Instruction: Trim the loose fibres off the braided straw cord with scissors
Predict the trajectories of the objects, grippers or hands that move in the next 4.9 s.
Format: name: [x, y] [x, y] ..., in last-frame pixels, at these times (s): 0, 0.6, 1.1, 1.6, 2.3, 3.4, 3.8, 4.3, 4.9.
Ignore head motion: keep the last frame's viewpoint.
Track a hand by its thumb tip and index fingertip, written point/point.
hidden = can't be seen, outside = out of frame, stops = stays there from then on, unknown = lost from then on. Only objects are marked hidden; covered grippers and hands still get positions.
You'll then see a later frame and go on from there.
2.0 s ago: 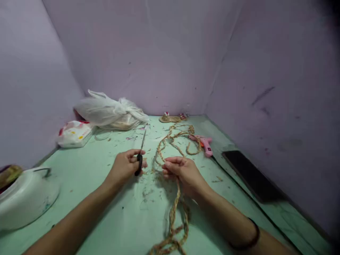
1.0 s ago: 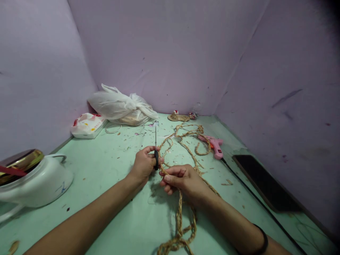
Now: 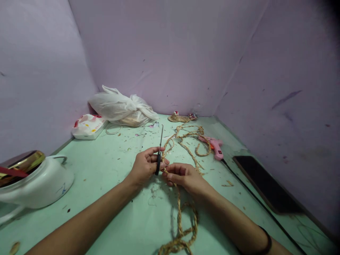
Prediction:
black-handled scissors: [159, 152] [168, 163] [162, 161] [163, 163] [156, 153] [162, 160] [162, 163] [160, 161] [153, 148]
braided straw cord: [165, 170] [173, 166] [179, 156] [177, 163] [177, 159] [178, 161] stops
left hand: [168, 164]/[164, 149] [177, 176]/[167, 152] [154, 170]/[162, 155] [154, 173]/[163, 156] [153, 163]/[159, 154] [154, 169]/[163, 157] [153, 173]/[162, 156] [150, 170]/[160, 154] [154, 159]/[155, 147]
right hand: [166, 176]/[164, 173] [172, 164]/[171, 159] [177, 159]/[177, 153] [176, 166]/[171, 163] [176, 161]/[174, 155] [178, 163]/[175, 161] [178, 160]/[174, 157] [177, 163]/[173, 158] [178, 162]/[172, 154]

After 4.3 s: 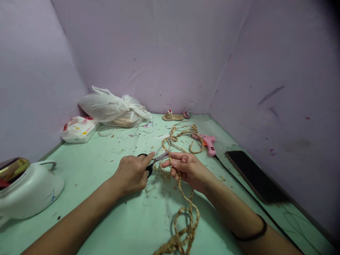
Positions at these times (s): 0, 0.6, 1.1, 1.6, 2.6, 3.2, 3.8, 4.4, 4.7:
black-handled scissors: [154, 161] [146, 149] [150, 153] [154, 157] [149, 152] [151, 150] [159, 158] [157, 161] [156, 162]
braided straw cord: [172, 163] [172, 162] [170, 163] [171, 155] [171, 156] [161, 157] [167, 159] [168, 163] [168, 164]
left hand: [144, 171]/[154, 154] [147, 160]/[149, 147] [150, 163]/[153, 153] [149, 169]/[156, 158] [151, 162]/[152, 153] [162, 158]/[156, 149] [168, 166]/[161, 153] [149, 172]/[158, 157] [146, 171]/[157, 156]
right hand: [169, 162]/[165, 157] [170, 161]/[165, 153] [169, 167]/[165, 159] [171, 155]/[170, 157] [170, 157]/[167, 151] [162, 165]/[153, 166] [166, 162]/[166, 162] [167, 162]/[165, 157] [167, 165]/[165, 160]

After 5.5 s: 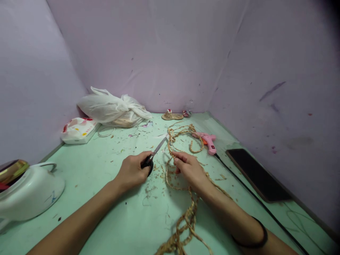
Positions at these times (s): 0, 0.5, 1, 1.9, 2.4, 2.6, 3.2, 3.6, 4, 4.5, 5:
black-handled scissors: [153, 154] [153, 156] [157, 160] [154, 156] [156, 162] [156, 161] [158, 161] [156, 161] [155, 159] [152, 156] [158, 158]
braided straw cord: [172, 156] [175, 153] [173, 157] [173, 161] [174, 163] [172, 160] [174, 154] [173, 154] [173, 153] [171, 161] [168, 159]
left hand: [149, 167]/[155, 158] [151, 167]/[155, 157] [148, 171]/[155, 155] [146, 167]/[156, 154] [165, 171]/[160, 162] [166, 172]/[160, 162] [152, 173]/[158, 158] [148, 171]/[159, 158] [148, 169]/[157, 157] [162, 165]/[156, 156] [172, 167]/[163, 157]
right hand: [173, 160]/[166, 155] [176, 155]/[173, 153] [171, 155]/[169, 149] [170, 156]/[168, 150] [173, 158]/[171, 150] [173, 164]/[168, 151] [174, 153]/[169, 152] [172, 154]/[178, 160] [174, 153]/[172, 154] [167, 161]/[167, 159] [165, 162]/[167, 159]

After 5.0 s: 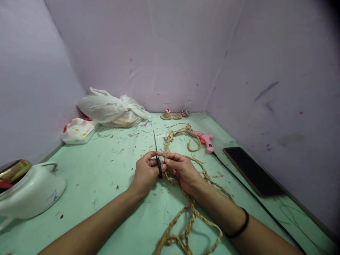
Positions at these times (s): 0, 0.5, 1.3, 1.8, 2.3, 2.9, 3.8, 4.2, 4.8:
left hand: [170, 165]/[162, 156] [174, 173]/[165, 162] [151, 168]/[155, 155] [151, 169]/[157, 155] [148, 166]/[156, 154] [147, 168]/[158, 157] [149, 169]/[156, 155] [148, 169]/[156, 154] [146, 172]/[157, 156]
right hand: [164, 161]/[165, 158] [164, 160]/[167, 157] [167, 156]/[166, 151] [168, 157]/[166, 150] [169, 158]/[166, 148] [169, 157]/[166, 146] [169, 157]/[170, 151] [167, 161]/[164, 155] [166, 165]/[163, 162]

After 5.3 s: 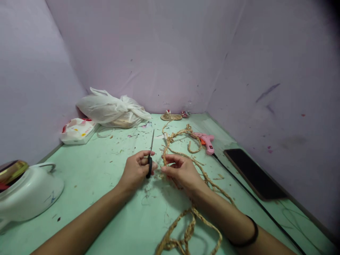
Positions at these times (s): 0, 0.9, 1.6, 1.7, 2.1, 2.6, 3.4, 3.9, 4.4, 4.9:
black-handled scissors: [150, 156] [161, 162] [157, 159] [157, 159] [157, 161] [156, 163] [145, 152] [128, 145] [123, 148] [118, 151]
left hand: [158, 164]/[154, 154] [172, 172]/[163, 161] [148, 171]/[156, 152] [148, 171]/[157, 152] [146, 172]/[157, 153] [146, 173]/[159, 159] [152, 160]/[149, 151] [133, 148]/[131, 153] [180, 106]/[180, 109] [147, 124]/[147, 127]
right hand: [161, 169]/[163, 158] [167, 157]/[164, 154] [168, 161]/[162, 154] [168, 161]/[161, 156] [168, 163]/[163, 164] [169, 163]/[166, 168] [167, 165]/[164, 153] [165, 167]/[160, 156] [162, 174]/[153, 162] [164, 169]/[161, 162]

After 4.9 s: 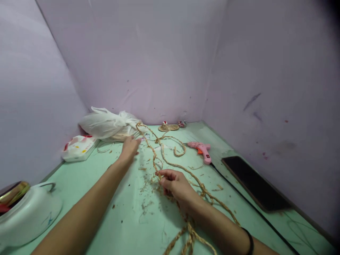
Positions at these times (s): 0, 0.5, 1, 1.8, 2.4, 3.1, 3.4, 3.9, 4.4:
black-handled scissors: [115, 167] [110, 170] [110, 170] [110, 170] [110, 170] [110, 170] [123, 161] [112, 161] [118, 168]
braided straw cord: [159, 175] [153, 181] [152, 183] [150, 184] [153, 182] [162, 172] [164, 170] [166, 169] [168, 168]
left hand: [143, 138]/[144, 140] [143, 142]/[140, 149] [141, 142]/[135, 151] [131, 139]/[127, 148] [131, 143]/[128, 151] [131, 156]/[129, 155] [119, 171]/[122, 168] [110, 173]/[112, 169] [117, 172]/[121, 171]
right hand: [160, 183]/[157, 175] [151, 183]/[152, 190] [148, 187]/[153, 197] [150, 187]/[151, 193] [151, 185]/[152, 178] [160, 173]/[158, 169] [162, 172]/[160, 164] [164, 171]/[161, 163] [165, 169]/[162, 161]

